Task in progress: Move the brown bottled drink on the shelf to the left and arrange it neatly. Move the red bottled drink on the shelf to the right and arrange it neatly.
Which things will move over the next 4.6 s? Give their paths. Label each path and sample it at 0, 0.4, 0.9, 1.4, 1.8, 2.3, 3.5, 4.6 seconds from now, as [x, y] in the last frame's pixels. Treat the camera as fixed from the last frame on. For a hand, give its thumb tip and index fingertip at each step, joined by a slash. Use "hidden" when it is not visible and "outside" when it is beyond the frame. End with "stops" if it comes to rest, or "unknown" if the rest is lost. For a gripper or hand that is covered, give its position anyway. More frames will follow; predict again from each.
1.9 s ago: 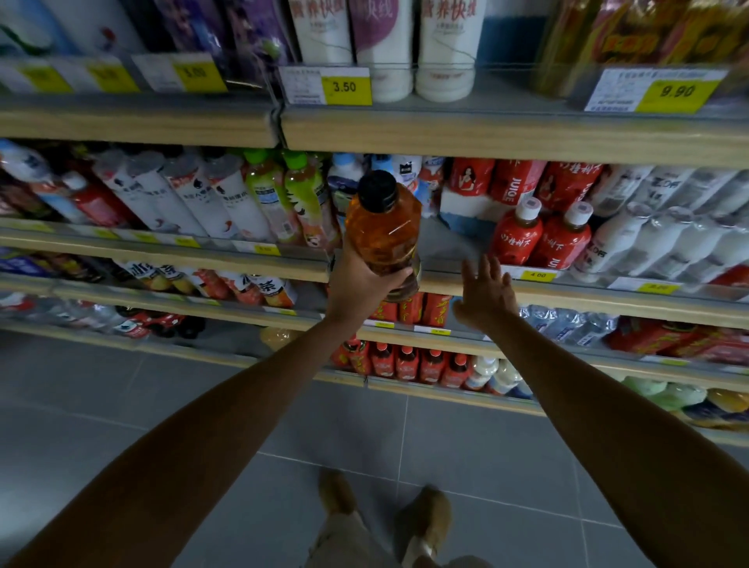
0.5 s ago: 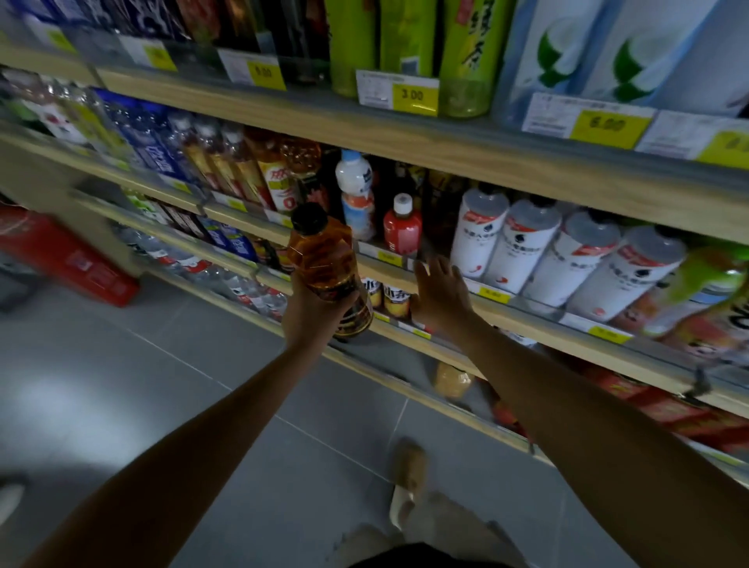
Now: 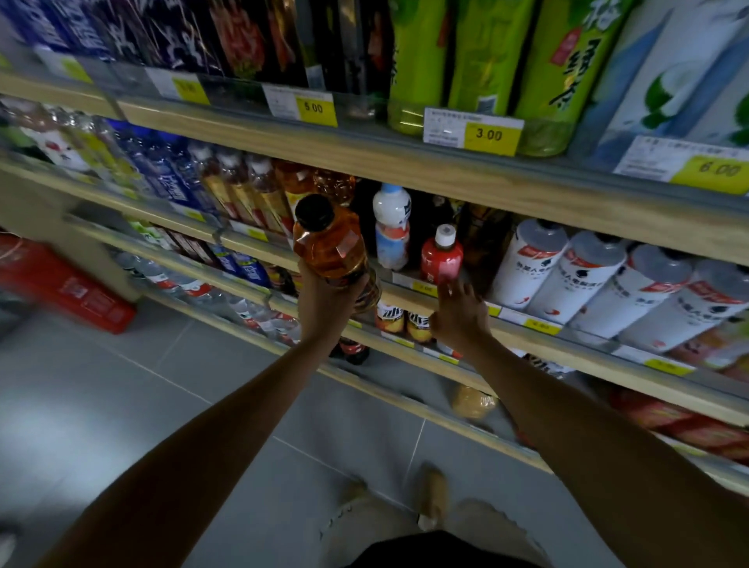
brown drink bottle with black cap: [336, 252] [335, 221] [344, 215] [345, 216] [349, 215] [355, 217] [374, 217] [374, 217]
small red juice bottle with white cap: [441, 258] [441, 258] [441, 258] [441, 258] [441, 258] [441, 258] [441, 258] [455, 289]
left hand: [365, 274]/[317, 250] [361, 251]/[315, 218] [364, 244]/[324, 211] [370, 244]/[331, 211] [375, 239]/[341, 216] [382, 239]/[341, 216] [392, 267]/[387, 247] [397, 311]/[407, 273]
right hand: [432, 318]/[442, 276] [424, 314]/[441, 280] [421, 315]/[440, 281] [421, 317]/[439, 281] [422, 319]/[441, 276] [424, 323]/[438, 278] [427, 311]/[442, 281] [432, 295]/[482, 272]

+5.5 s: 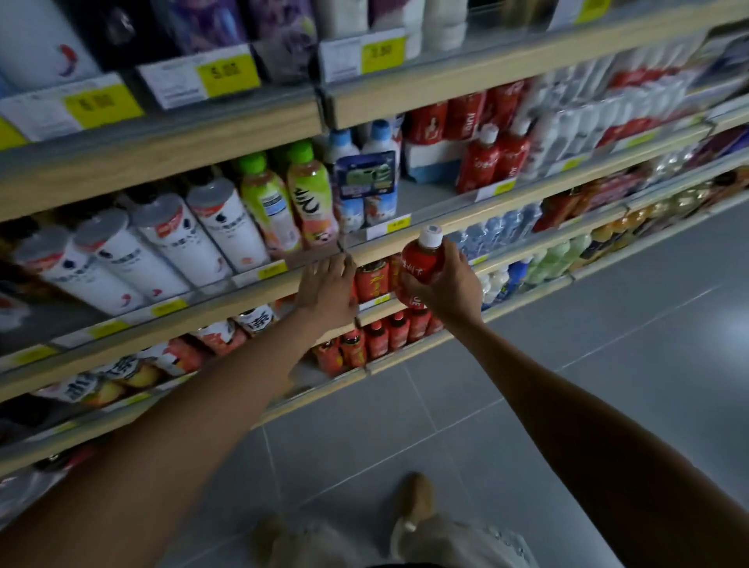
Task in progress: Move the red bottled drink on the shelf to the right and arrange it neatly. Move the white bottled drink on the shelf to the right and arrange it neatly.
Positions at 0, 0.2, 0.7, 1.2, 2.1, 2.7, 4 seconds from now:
small red juice bottle with white cap: [421, 266] [469, 238] [491, 181] [469, 161] [449, 170] [452, 168] hidden
left hand: [355, 298]/[349, 260] [400, 270]/[395, 231] [425, 242]/[422, 199] [423, 242]/[421, 203] [429, 246]/[421, 200] [430, 248]/[421, 202] [86, 417]/[51, 404]
right hand: [402, 276]/[435, 250] [451, 249]/[485, 222] [473, 189]/[506, 158] [456, 171]/[484, 135] [441, 186]/[458, 150] [458, 182]/[465, 161] [133, 358]/[147, 344]

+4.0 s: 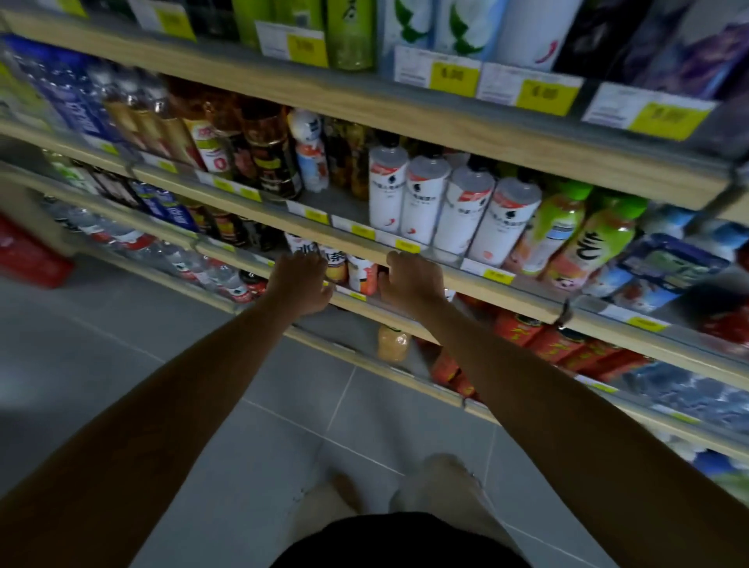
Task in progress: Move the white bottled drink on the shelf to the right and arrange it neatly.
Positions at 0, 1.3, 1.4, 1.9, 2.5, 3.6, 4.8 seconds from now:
white drink bottle with blue cap: [309, 150] [309, 150] [309, 150] [309, 150] [313, 144] [383, 240] [729, 362]
left hand: [331, 283]/[319, 259] [274, 221]/[289, 199] [269, 220]/[284, 197] [263, 225]/[275, 196] [262, 224]/[276, 195] [318, 248]/[336, 213] [605, 348]/[645, 302]
right hand: [382, 270]/[392, 266] [298, 145]/[331, 133] [297, 143]/[332, 131] [293, 139]/[326, 113] [293, 148]/[325, 128] [360, 231]/[400, 226] [721, 347]/outside

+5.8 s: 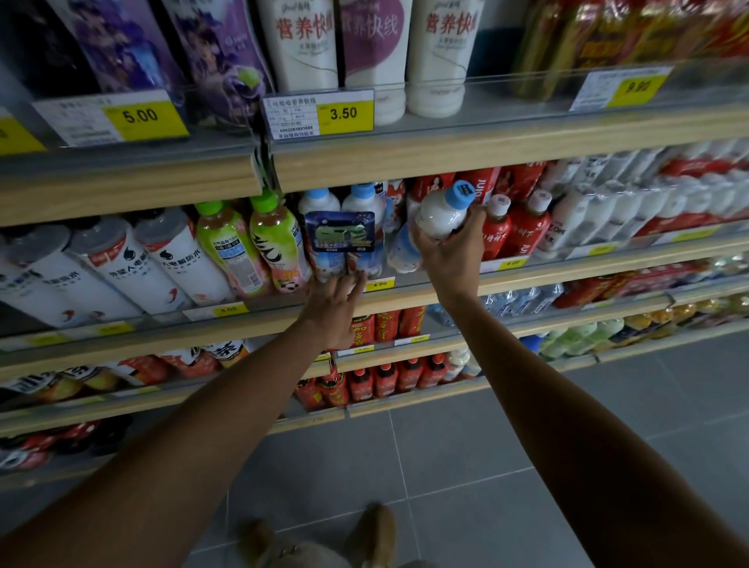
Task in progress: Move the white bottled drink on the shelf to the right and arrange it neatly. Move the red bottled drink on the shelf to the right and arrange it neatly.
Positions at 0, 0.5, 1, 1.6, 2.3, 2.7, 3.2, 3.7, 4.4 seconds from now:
white drink bottle with blue cap: [429, 226] [409, 228] [406, 223] [405, 225] [397, 263] stops
left hand: [351, 330]/[362, 268] [361, 325]/[360, 270] [358, 323]/[361, 271] [361, 328]/[361, 272] [363, 375]/[359, 333] [389, 390]/[380, 361] [430, 386]/[418, 366] [519, 397]/[508, 376] [618, 352]/[601, 332]
right hand: [411, 227]/[452, 208] [386, 234]/[423, 209] [389, 233]/[418, 210] [400, 257]/[416, 249] [407, 371]/[415, 354] [428, 379]/[435, 375] [461, 373]/[463, 367] [558, 388]/[559, 380] [645, 341]/[643, 335]

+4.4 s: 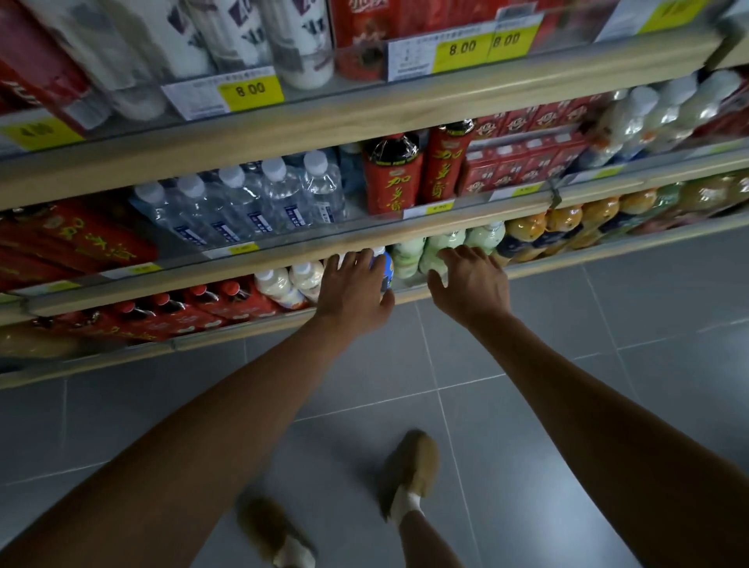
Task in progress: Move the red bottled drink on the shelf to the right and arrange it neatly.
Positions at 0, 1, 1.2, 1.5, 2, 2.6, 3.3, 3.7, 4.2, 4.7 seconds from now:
slim red herbal tea bottle: [446, 158] [452, 157] [462, 168] [463, 187] [334, 282] [155, 270] [114, 244] [106, 257] [101, 253] [109, 226]
left hand: [387, 288]/[378, 256] [381, 255]/[372, 206] [380, 261]/[372, 207] [377, 262]/[367, 210] [254, 327]/[246, 303] [143, 320]/[128, 277] [144, 318]/[131, 284] [154, 311]/[134, 285] [154, 311]/[133, 279] [157, 310]/[135, 276]
right hand: [433, 270]/[444, 260] [426, 174]/[457, 155] [431, 183]/[462, 169] [429, 202]/[467, 184] [320, 303]/[346, 278] [140, 289]/[169, 269] [86, 260]/[128, 240] [80, 272]/[111, 253] [78, 271]/[103, 247] [95, 245]/[132, 224]

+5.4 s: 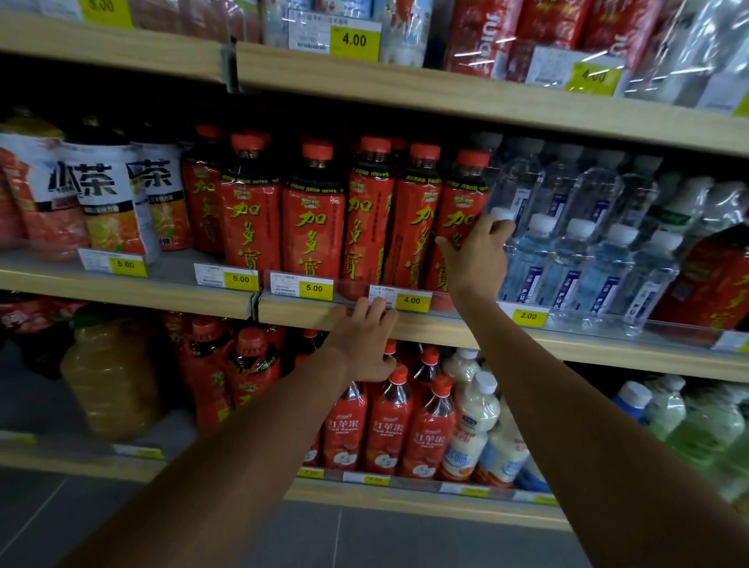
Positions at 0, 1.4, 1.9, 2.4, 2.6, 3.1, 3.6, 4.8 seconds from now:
wide red herbal tea bottle: [709, 285] [709, 285] [724, 267] outside outside [558, 273] [271, 220] [171, 179]
left hand: [396, 357]/[394, 307] [640, 390]/[637, 337] [643, 388]/[642, 332] [639, 389]/[642, 332] [634, 379]/[635, 333] [381, 350]/[387, 304] [156, 314]/[133, 280] [133, 322]/[119, 293]
right hand: [440, 238]/[477, 226] [730, 342]/[746, 341] [695, 283]/outside [711, 283]/outside [719, 290]/outside [527, 303]/[590, 281] [219, 248]/[307, 218] [123, 187]/[208, 184]

